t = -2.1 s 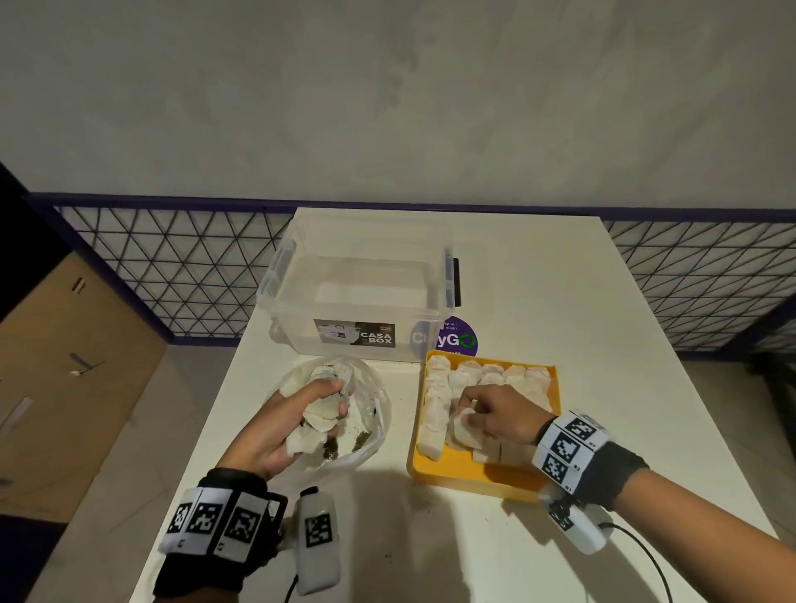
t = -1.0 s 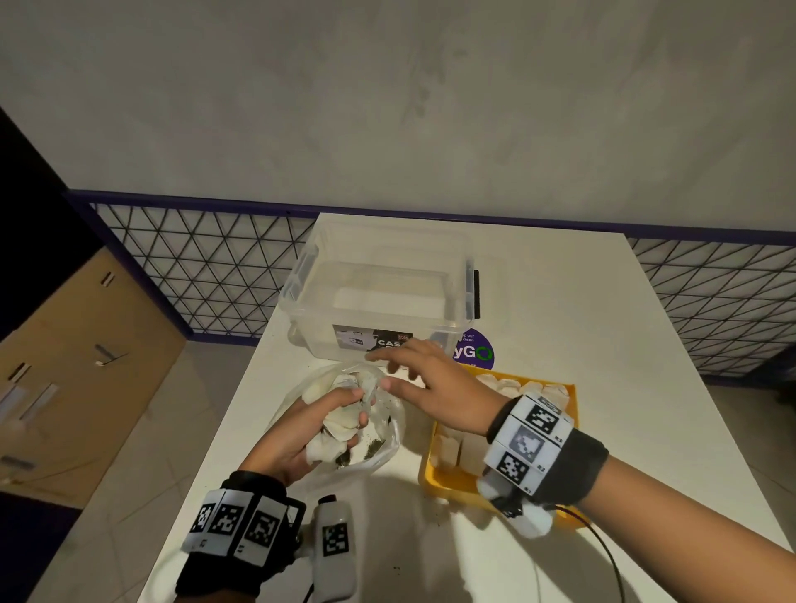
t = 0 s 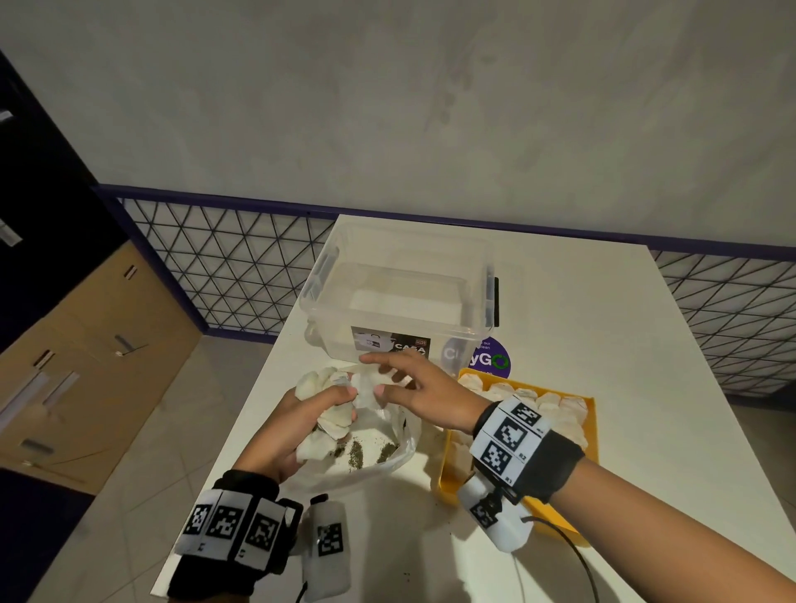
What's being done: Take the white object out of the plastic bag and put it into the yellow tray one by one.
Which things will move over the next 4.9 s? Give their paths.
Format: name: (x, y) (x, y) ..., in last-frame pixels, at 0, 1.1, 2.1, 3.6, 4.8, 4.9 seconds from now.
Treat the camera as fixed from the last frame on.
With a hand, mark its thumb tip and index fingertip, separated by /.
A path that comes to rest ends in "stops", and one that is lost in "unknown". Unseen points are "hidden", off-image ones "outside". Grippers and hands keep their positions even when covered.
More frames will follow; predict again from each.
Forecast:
bunch of white pouches: (325, 412) (329, 412) (357, 425) (342, 416) (364, 417) (369, 417)
small white pouch: (369, 387) (459, 394) (516, 475) hidden (518, 483) (518, 483)
small white pouch: hidden hidden hidden (364, 366) (544, 458) (549, 485)
left hand: (356, 389)/(357, 385) (361, 381)/(366, 380) (390, 389)/(399, 397) (366, 378)/(374, 376) (392, 392)/(401, 400) (397, 394)/(404, 401)
right hand: (376, 386)/(359, 355) (456, 384)/(449, 373) (509, 430)/(503, 430) (384, 371)/(364, 352) (539, 438)/(532, 434) (548, 463)/(536, 459)

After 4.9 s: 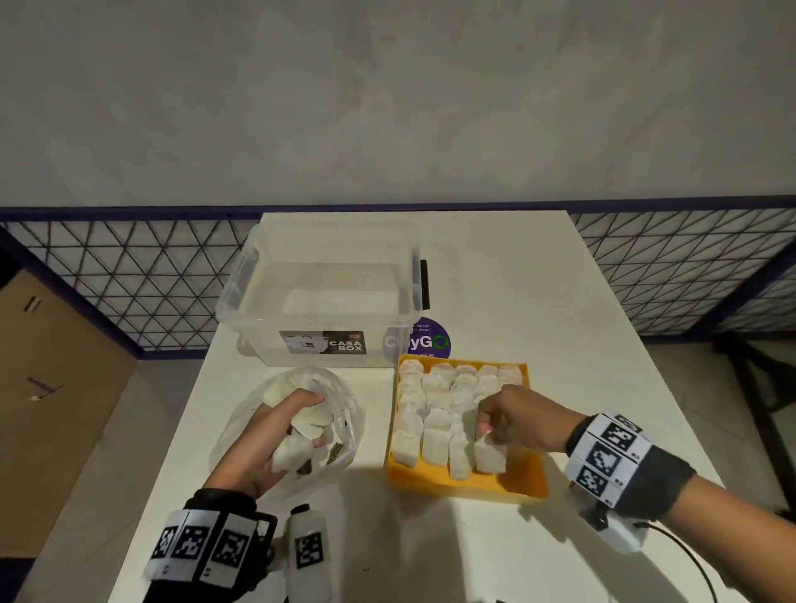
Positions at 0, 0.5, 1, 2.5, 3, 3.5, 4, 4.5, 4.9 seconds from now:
bunch of white pouches: (298, 424) (305, 424) (306, 423) (294, 417) (269, 424) (254, 431) (250, 433) (285, 428) (315, 426)
small white pouch: hidden hidden (344, 383) (330, 366) (310, 391) (294, 386) (300, 396) (404, 388) (509, 452)
left hand: (326, 395)/(335, 401) (337, 392)/(341, 395) (336, 384)/(347, 381) (326, 378)/(339, 373) (302, 386)/(309, 387) (289, 386)/(297, 379) (275, 387)/(278, 382) (286, 384)/(313, 382) (329, 386)/(356, 387)
right hand: (487, 434)/(476, 432) (481, 419)/(470, 415) (331, 397)/(319, 371) (337, 349)/(336, 342) (317, 411)/(299, 383) (295, 377)/(299, 375) (302, 385)/(300, 378) (411, 365)/(400, 364) (514, 440)/(504, 444)

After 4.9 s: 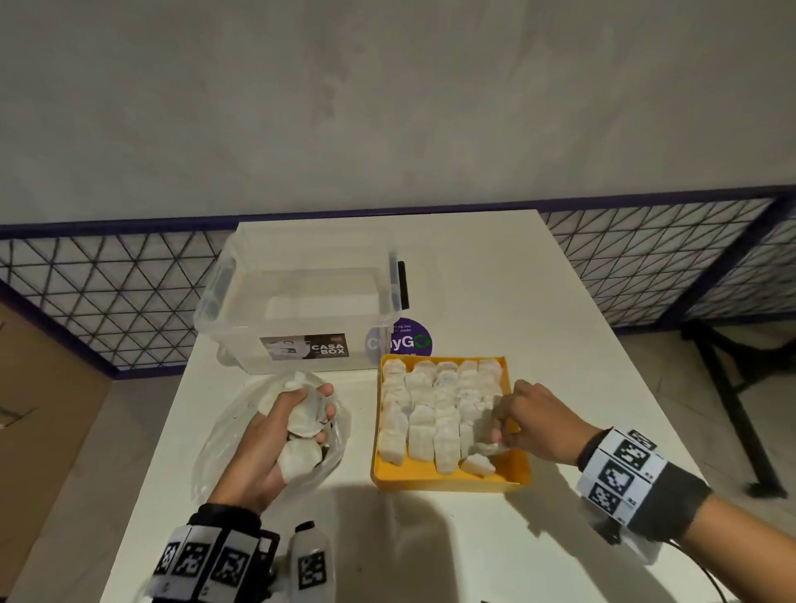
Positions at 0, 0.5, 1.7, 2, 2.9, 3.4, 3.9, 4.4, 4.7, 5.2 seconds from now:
bunch of white pouches: (300, 428) (301, 430) (297, 430) (297, 428) (296, 430) (295, 427) (287, 429) (290, 429) (276, 442) (269, 448)
small white pouch: (478, 465) (478, 465) (470, 453) (471, 444) hidden hidden hidden hidden hidden hidden
small white pouch: hidden hidden hidden hidden hidden (323, 389) (319, 387) (330, 388) (389, 400) (385, 443)
left hand: (313, 387)/(340, 387) (318, 393)/(338, 388) (318, 392)/(339, 394) (316, 392)/(336, 390) (321, 393)/(340, 401) (321, 392)/(342, 399) (307, 388)/(326, 385) (310, 391)/(324, 372) (290, 395)/(311, 391) (281, 404)/(310, 407)
right hand: (495, 429)/(487, 434) (495, 423)/(493, 425) (465, 470)/(456, 457) (470, 474)/(466, 463) (457, 425)/(441, 398) (328, 378)/(324, 375) (335, 368)/(319, 357) (329, 375)/(321, 366) (400, 390)/(382, 385) (395, 433)/(382, 431)

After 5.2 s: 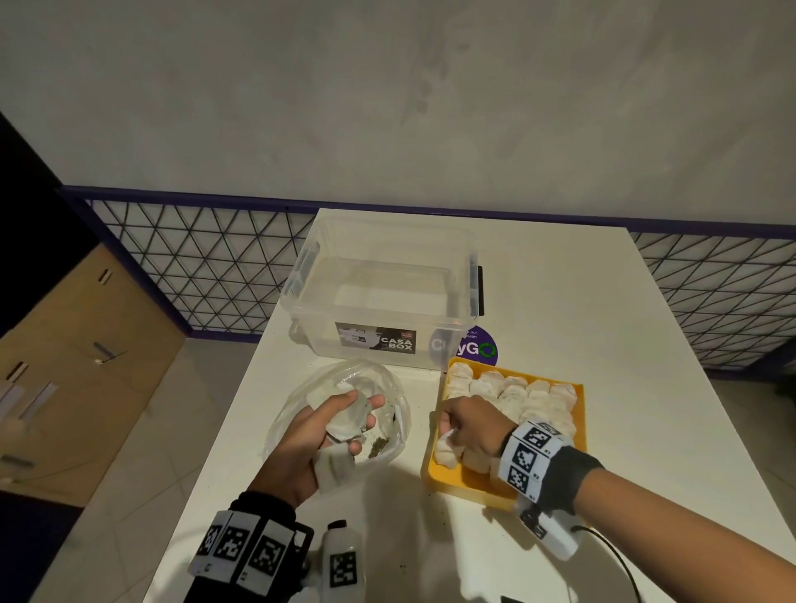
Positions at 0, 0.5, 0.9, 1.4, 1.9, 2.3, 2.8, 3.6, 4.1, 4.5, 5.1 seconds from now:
bunch of white pouches: (341, 431) (343, 431) (347, 426) (355, 432) (351, 431) (355, 434) (340, 429) (358, 427) (365, 431) (355, 434) (366, 431)
small white pouch: hidden hidden hidden (353, 386) (364, 371) (369, 382) (381, 374) (480, 463) stops
small white pouch: hidden hidden hidden hidden hidden hidden hidden hidden hidden (396, 384) (408, 373)
left hand: (357, 391)/(382, 399) (360, 389)/(379, 390) (368, 394)/(383, 386) (383, 398)/(393, 393) (371, 387)/(383, 384) (375, 395)/(387, 397) (356, 394)/(370, 405) (375, 397)/(395, 406) (383, 396)/(395, 404) (370, 393)/(389, 386) (379, 383)/(395, 375)
right hand: (455, 440)/(444, 435) (454, 434)/(448, 429) (444, 378)/(437, 368) (354, 380)/(354, 374) (379, 374)/(380, 362) (355, 383)/(341, 369) (385, 355)/(380, 348) (490, 447)/(474, 446) (426, 378)/(411, 366) (395, 367)/(389, 362) (412, 363)/(408, 359)

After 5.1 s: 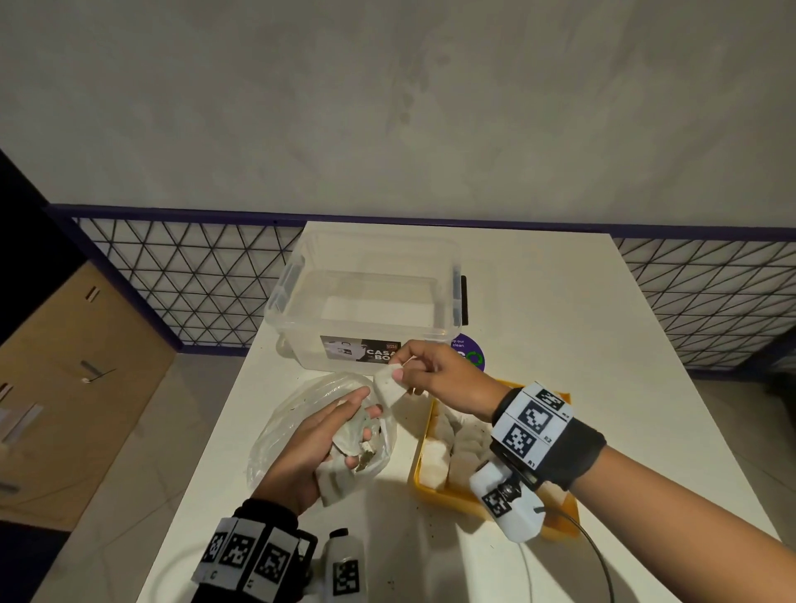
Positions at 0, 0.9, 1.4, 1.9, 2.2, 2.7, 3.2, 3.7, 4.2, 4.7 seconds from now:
bunch of white pouches: (348, 445) (365, 447) (366, 448) (359, 430) (341, 426) (306, 454) (316, 463) (379, 454) (405, 449) (402, 448)
small white pouch: (389, 385) (498, 483) (499, 482) (501, 489) (502, 494) (503, 502) stops
small white pouch: hidden hidden (361, 483) hidden hidden hidden (370, 475) (413, 445) (520, 451) (530, 492)
left hand: (361, 396)/(377, 387) (386, 403)/(397, 413) (385, 407)/(397, 411) (371, 422)/(379, 402) (355, 416)/(356, 390) (322, 437)/(323, 417) (336, 443)/(339, 432) (417, 433)/(415, 435) (420, 441)/(432, 421) (414, 432)/(420, 421)
right hand: (393, 375)/(389, 372) (498, 467)/(486, 459) (507, 447)/(498, 454) (450, 447)/(444, 448) (414, 509)/(403, 520) (395, 543)/(377, 531) (381, 466)/(382, 453) (422, 443)/(421, 409) (523, 449)/(521, 441) (540, 472)/(529, 465)

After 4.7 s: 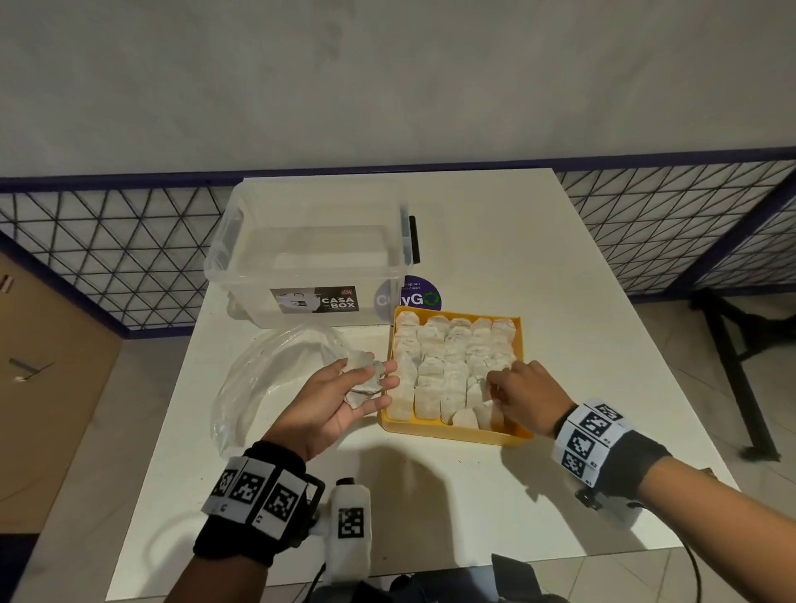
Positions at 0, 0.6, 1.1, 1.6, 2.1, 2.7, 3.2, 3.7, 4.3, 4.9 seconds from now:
bunch of white pouches: (364, 382) (374, 377) (359, 377) (356, 384) (373, 376) (357, 365) (353, 370) (354, 371) (356, 374) (362, 386)
small white pouch: hidden hidden (363, 363) (368, 354) (389, 336) (434, 399) (425, 393) (421, 403) (423, 417) (423, 417)
left hand: (375, 365)/(379, 355) (385, 363)/(392, 354) (368, 359)/(382, 358) (353, 339)/(380, 346) (373, 339)/(396, 339) (365, 356)/(363, 338) (359, 359)/(360, 346) (358, 360)/(362, 347) (376, 367)/(367, 339) (386, 364)/(387, 362)
right hand: (497, 388)/(487, 385) (403, 362)/(389, 341) (365, 360)/(370, 342) (375, 351)/(376, 358) (404, 323)/(402, 330) (438, 395)/(437, 399) (430, 388)/(421, 383) (426, 389)/(422, 387) (374, 354)/(370, 355) (380, 355)/(368, 336)

